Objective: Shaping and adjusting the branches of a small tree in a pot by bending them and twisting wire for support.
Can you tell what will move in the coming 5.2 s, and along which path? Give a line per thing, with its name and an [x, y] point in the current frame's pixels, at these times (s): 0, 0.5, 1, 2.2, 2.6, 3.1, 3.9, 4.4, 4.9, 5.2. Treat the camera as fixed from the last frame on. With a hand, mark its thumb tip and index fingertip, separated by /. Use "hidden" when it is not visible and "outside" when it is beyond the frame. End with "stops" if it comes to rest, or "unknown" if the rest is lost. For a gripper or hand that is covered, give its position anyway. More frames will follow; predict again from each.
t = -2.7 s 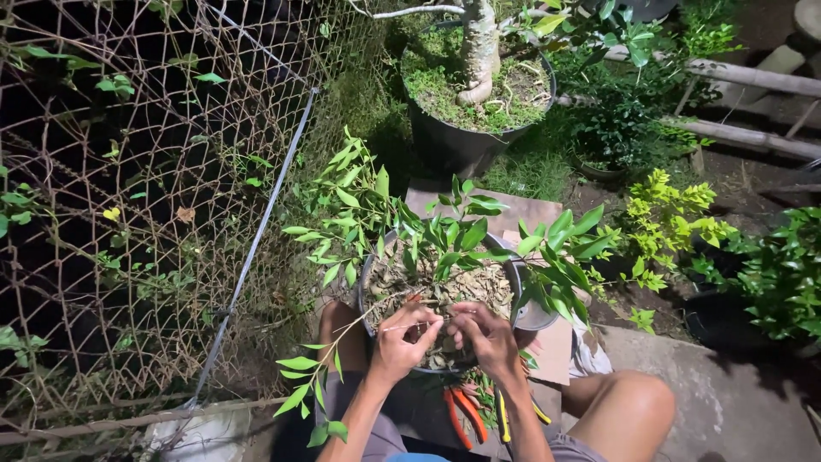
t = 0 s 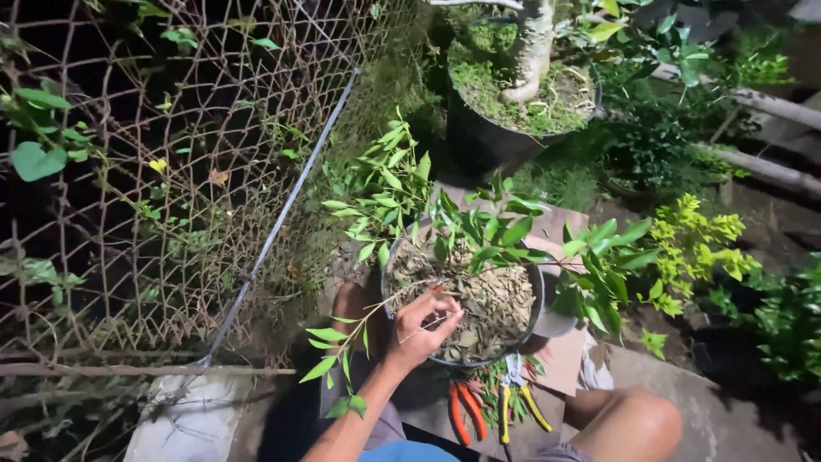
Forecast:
thin silver wire: [426, 327] [428, 320] [431, 319] [443, 299] [447, 298] [448, 300] [451, 301] [449, 304] [455, 307] [456, 309]
left hand: [460, 313]/[455, 313] [460, 309]/[454, 308] [458, 308]/[452, 309] [444, 301]/[447, 300] [449, 302]/[447, 300] [451, 303]/[448, 300] [454, 304]/[452, 303] [449, 301]/[450, 305] [456, 306]/[458, 306] [462, 316]/[460, 306]

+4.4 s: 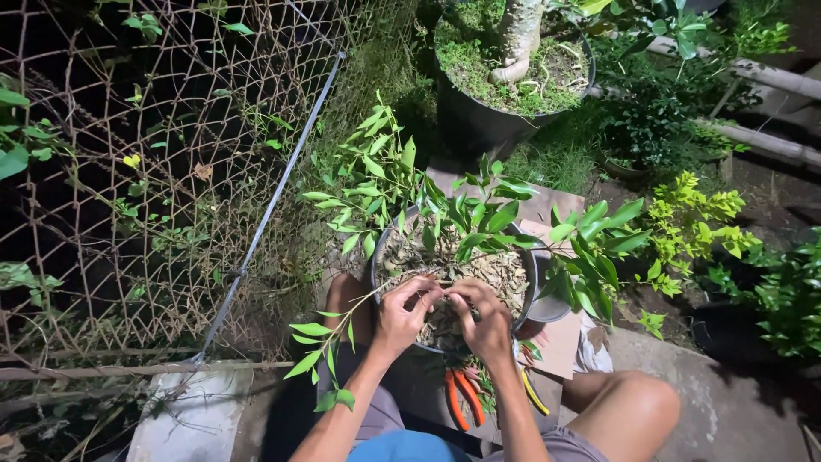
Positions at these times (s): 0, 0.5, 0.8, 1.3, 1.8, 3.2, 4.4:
left hand: [439, 288]/[441, 292] [446, 293]/[448, 293] [453, 303]/[451, 293] [440, 292]/[446, 300] [451, 301]/[447, 294] [448, 302]/[440, 295] [451, 296]/[446, 296]
right hand: [453, 294]/[448, 290] [460, 294]/[449, 299] [460, 292]/[451, 295] [461, 296]/[447, 303] [458, 295]/[451, 299] [459, 295]/[451, 309] [459, 294]/[449, 297]

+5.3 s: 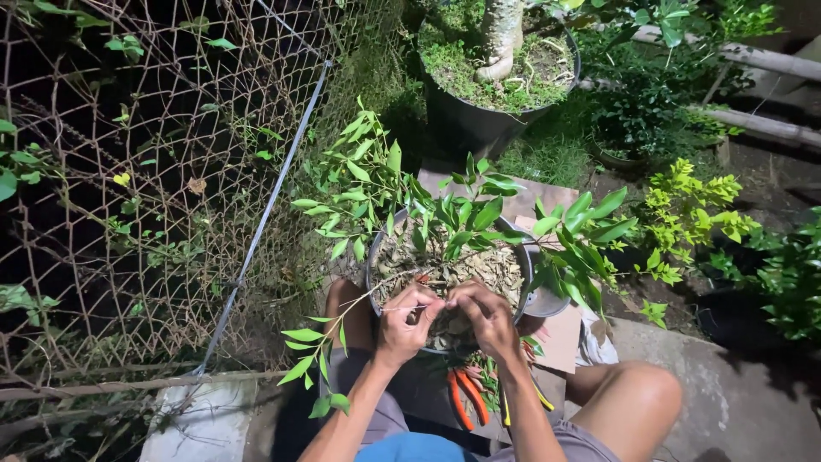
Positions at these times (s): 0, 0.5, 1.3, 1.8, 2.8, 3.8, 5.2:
right hand: [459, 296]/[450, 307] [450, 295]/[447, 293] [455, 294]/[447, 289] [450, 304]/[441, 289] [458, 300]/[435, 302] [443, 309]/[442, 292] [457, 307]/[447, 298]

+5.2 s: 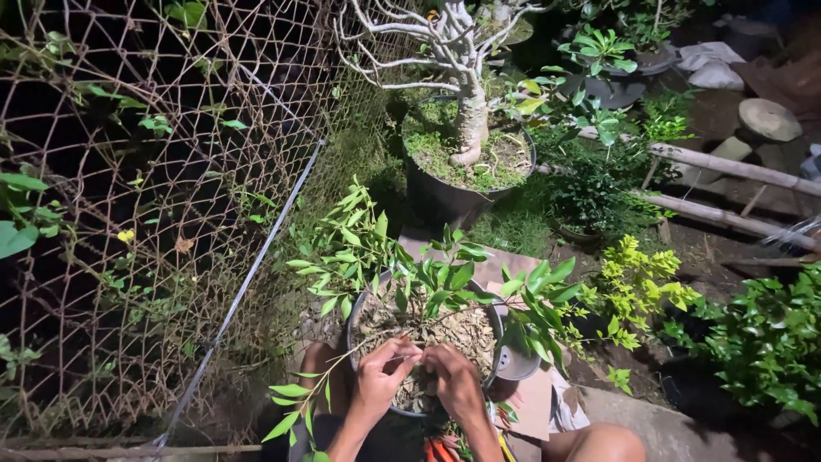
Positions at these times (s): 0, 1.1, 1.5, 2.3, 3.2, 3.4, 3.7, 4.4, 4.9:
thin silver wire: [417, 355] [421, 352] [419, 349] [417, 351] [413, 359] [389, 375] [392, 376] [389, 367] [405, 359]

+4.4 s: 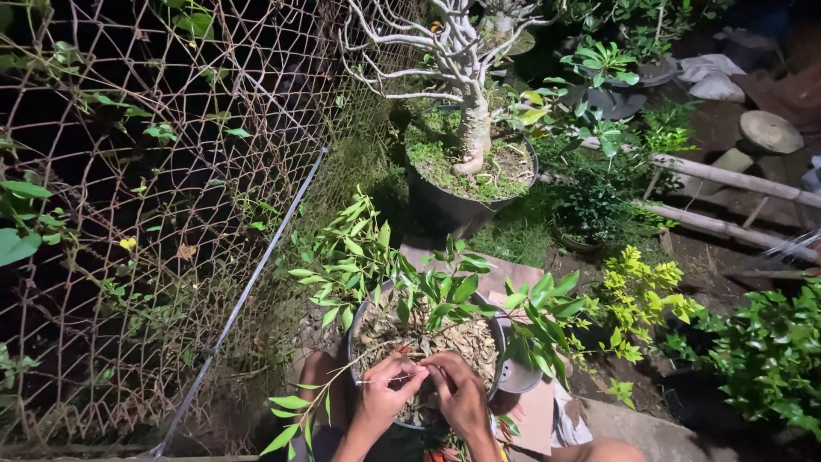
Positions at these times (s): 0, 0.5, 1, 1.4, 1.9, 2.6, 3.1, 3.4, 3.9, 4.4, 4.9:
thin silver wire: [391, 379] [407, 370] [414, 366] [390, 383] [391, 387] [392, 387] [395, 389] [396, 375] [406, 367] [407, 369] [395, 373]

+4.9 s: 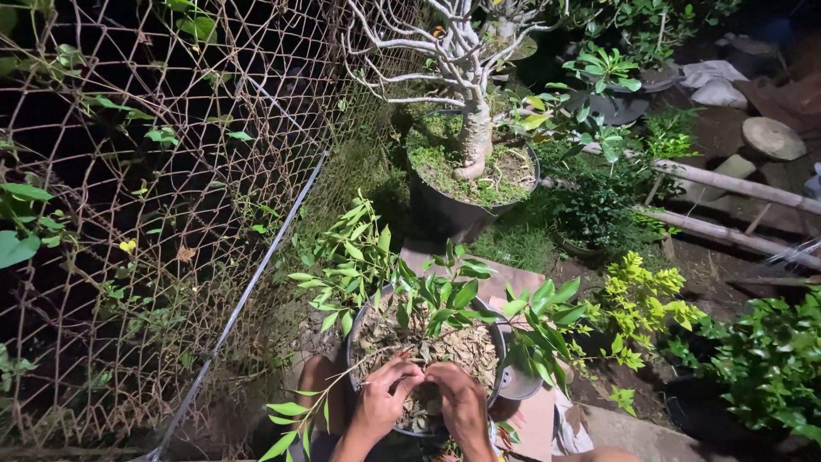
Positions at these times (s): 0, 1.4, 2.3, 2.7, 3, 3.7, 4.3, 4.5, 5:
thin silver wire: [395, 380] [419, 371] [415, 368] [415, 365] [416, 366] stops
left hand: [422, 379]/[421, 378] [416, 374]/[419, 371] [409, 370]/[409, 367] [412, 370]/[411, 367] [416, 374]/[413, 373] [412, 373]/[407, 370] [420, 377]/[417, 372] stops

